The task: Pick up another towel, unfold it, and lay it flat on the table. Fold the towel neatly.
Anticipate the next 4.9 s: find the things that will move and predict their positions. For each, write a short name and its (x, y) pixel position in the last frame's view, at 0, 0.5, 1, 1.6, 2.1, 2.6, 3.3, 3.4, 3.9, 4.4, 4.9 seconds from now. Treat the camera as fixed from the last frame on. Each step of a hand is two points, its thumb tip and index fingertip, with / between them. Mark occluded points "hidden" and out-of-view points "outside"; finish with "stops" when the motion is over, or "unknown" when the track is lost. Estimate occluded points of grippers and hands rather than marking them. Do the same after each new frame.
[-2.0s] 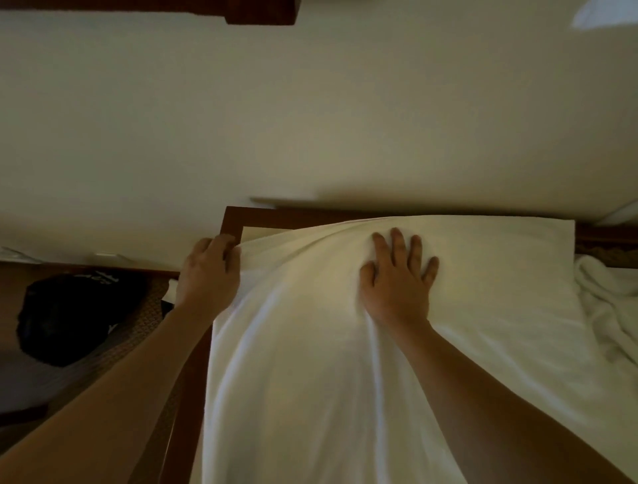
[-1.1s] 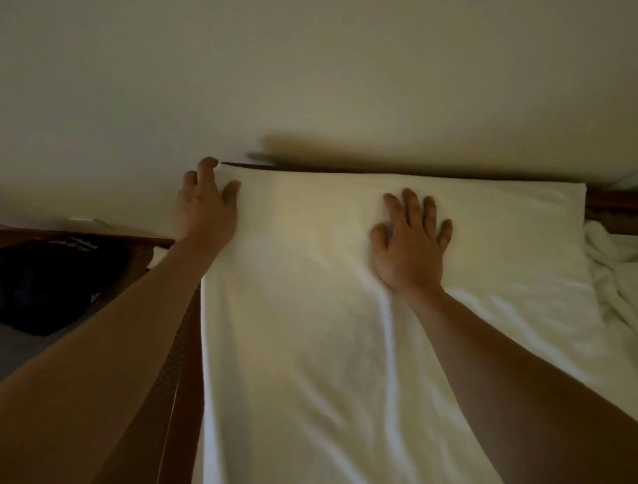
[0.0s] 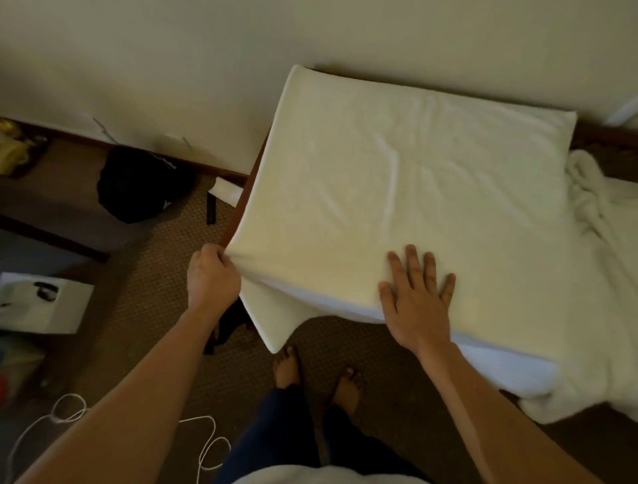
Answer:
white towel: (404, 220) (404, 204) (390, 198) (389, 199) (389, 200) (404, 203) (413, 202) (414, 202) (410, 205) (419, 206) (406, 203)
left hand: (223, 256)/(223, 252) (273, 254)/(273, 226) (275, 242)/(263, 212) (342, 254)/(346, 225) (375, 255)/(376, 225) (428, 263)/(426, 238) (428, 263)/(424, 239) (428, 263)/(425, 239) (429, 263)/(426, 238) (445, 293)/(442, 261) (316, 221)/(293, 199)
right hand: (387, 283)/(395, 253) (361, 278)/(376, 247) (382, 278)/(403, 250) (372, 275)/(393, 248) (564, 305)/(547, 316) (569, 308)/(545, 309) (590, 315)/(585, 323) (585, 322)/(582, 332) (582, 341)/(576, 340) (480, 285)/(491, 254) (463, 268)/(480, 245)

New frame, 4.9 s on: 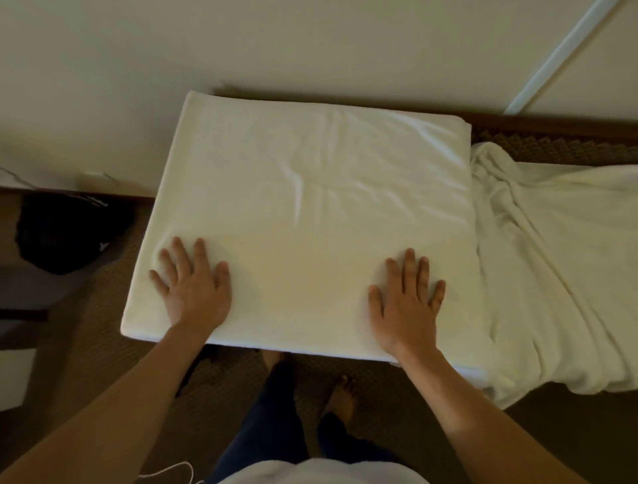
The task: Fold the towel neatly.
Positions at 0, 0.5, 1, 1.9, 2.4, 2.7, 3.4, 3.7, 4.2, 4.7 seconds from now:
white towel: (314, 230) (315, 220) (310, 217) (310, 219) (325, 218) (329, 214) (334, 221) (326, 227) (298, 220) (286, 215)
left hand: (223, 264)/(197, 243) (266, 198)/(258, 171) (277, 221)/(282, 195) (335, 131)/(330, 110) (339, 128)/(331, 108) (340, 128)/(333, 108) (320, 129)/(313, 106) (227, 118)/(214, 99) (201, 119)/(189, 103) (183, 103)/(181, 108)
right hand: (379, 287)/(395, 259) (347, 206)/(358, 183) (344, 206)/(358, 184) (413, 150)/(428, 135) (478, 120)/(475, 125) (485, 110)/(482, 113) (388, 134)/(404, 115) (390, 130)/(404, 113) (158, 185)/(193, 163) (159, 196)/(172, 189)

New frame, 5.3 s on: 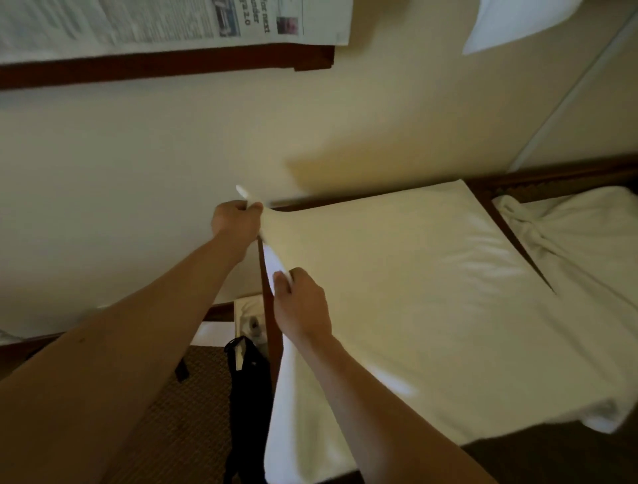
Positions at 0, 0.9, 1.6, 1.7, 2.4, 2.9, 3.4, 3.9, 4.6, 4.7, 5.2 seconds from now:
white towel: (419, 319) (468, 278) (455, 279) (454, 283) (466, 282) (468, 283) (473, 285) (463, 284) (462, 281) (460, 281) (456, 299)
left hand: (258, 203)/(261, 211) (475, 193)/(464, 190) (385, 198)/(368, 203) (383, 198)/(366, 203) (388, 214)/(371, 226) (380, 230)/(387, 251) (390, 233)/(382, 251) (383, 228)/(367, 239) (384, 210)/(366, 210) (409, 220)/(389, 211) (406, 224)/(384, 210)
right hand: (281, 270)/(285, 292) (511, 240)/(508, 250) (475, 171)/(474, 179) (471, 174)/(469, 179) (493, 193)/(494, 190) (497, 213)/(505, 209) (507, 211)/(509, 210) (493, 208)/(494, 212) (476, 190)/(481, 177) (452, 205)/(447, 189) (471, 196)/(477, 182)

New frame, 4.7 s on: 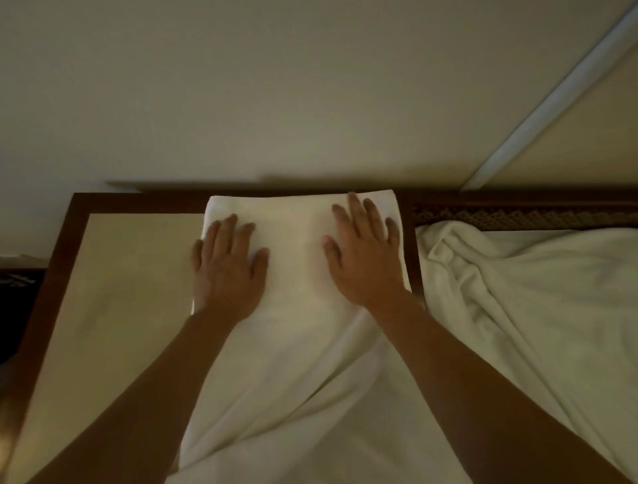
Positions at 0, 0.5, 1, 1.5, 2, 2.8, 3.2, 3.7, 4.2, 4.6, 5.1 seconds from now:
white towel: (304, 354) (304, 370) (290, 416) outside outside outside outside outside outside outside outside
left hand: (260, 249)/(247, 226) (264, 251)/(248, 221) outside/(174, 475) outside outside outside outside outside outside outside outside
right hand: (331, 237)/(342, 207) (378, 222)/(404, 198) (362, 411)/(381, 380) outside outside outside outside outside outside outside outside

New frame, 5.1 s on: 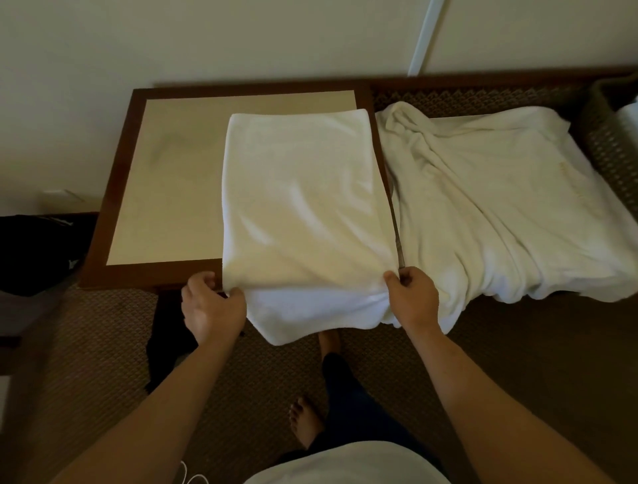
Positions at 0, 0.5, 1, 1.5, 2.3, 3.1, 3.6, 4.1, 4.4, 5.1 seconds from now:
white towel: (306, 225) (305, 216) (303, 213) (302, 210) (304, 204) (304, 202) (303, 193) (297, 183) stops
left hand: (235, 289)/(214, 278) (240, 250)/(223, 251) (237, 225)/(219, 222) (228, 198)/(226, 216) (233, 166)/(224, 175) (236, 150)/(220, 141) (269, 134)/(250, 116) (267, 89)/(251, 82) (242, 66)/(241, 72) (235, 229)/(221, 210)
right hand: (389, 271)/(391, 285) (389, 251)/(391, 267) (380, 223)/(389, 236) (377, 209)/(383, 224) (375, 172)/(377, 188) (367, 143)/(378, 129) (340, 126)/(355, 102) (330, 77)/(343, 84) (349, 60)/(349, 73) (380, 211)/(380, 207)

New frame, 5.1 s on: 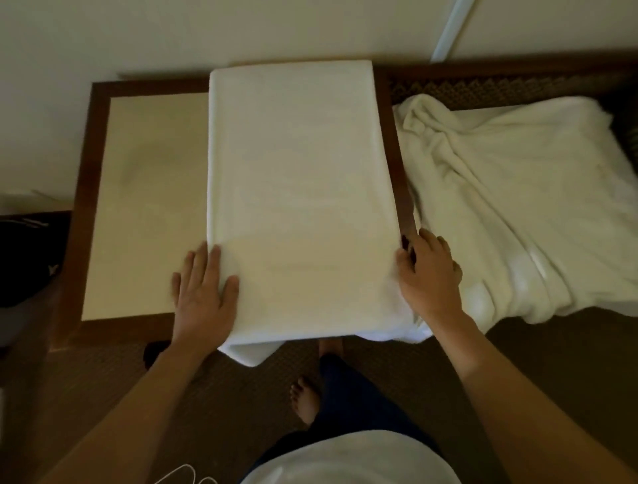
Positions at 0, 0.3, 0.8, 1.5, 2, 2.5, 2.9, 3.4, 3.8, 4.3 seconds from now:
white towel: (304, 215) (303, 233) (306, 247) (306, 241) (304, 258) (312, 306) (324, 351) (307, 312) (293, 247) (299, 176)
left hand: (233, 277)/(214, 248) (198, 343)/(196, 335) (215, 346)/(228, 341) (229, 353)/(233, 346) (226, 367)/(228, 364) (211, 427)/(202, 410) (189, 448)/(199, 429) (171, 408)/(164, 393) (162, 260)/(164, 264) (205, 143)/(205, 147)
right hand: (405, 249)/(404, 239) (410, 310)/(416, 317) (402, 324)/(402, 339) (386, 336)/(394, 320) (390, 348)/(388, 332) (428, 397)/(432, 365) (452, 418)/(423, 412) (448, 394)/(440, 374) (430, 261)/(418, 260) (386, 145)/(391, 164)

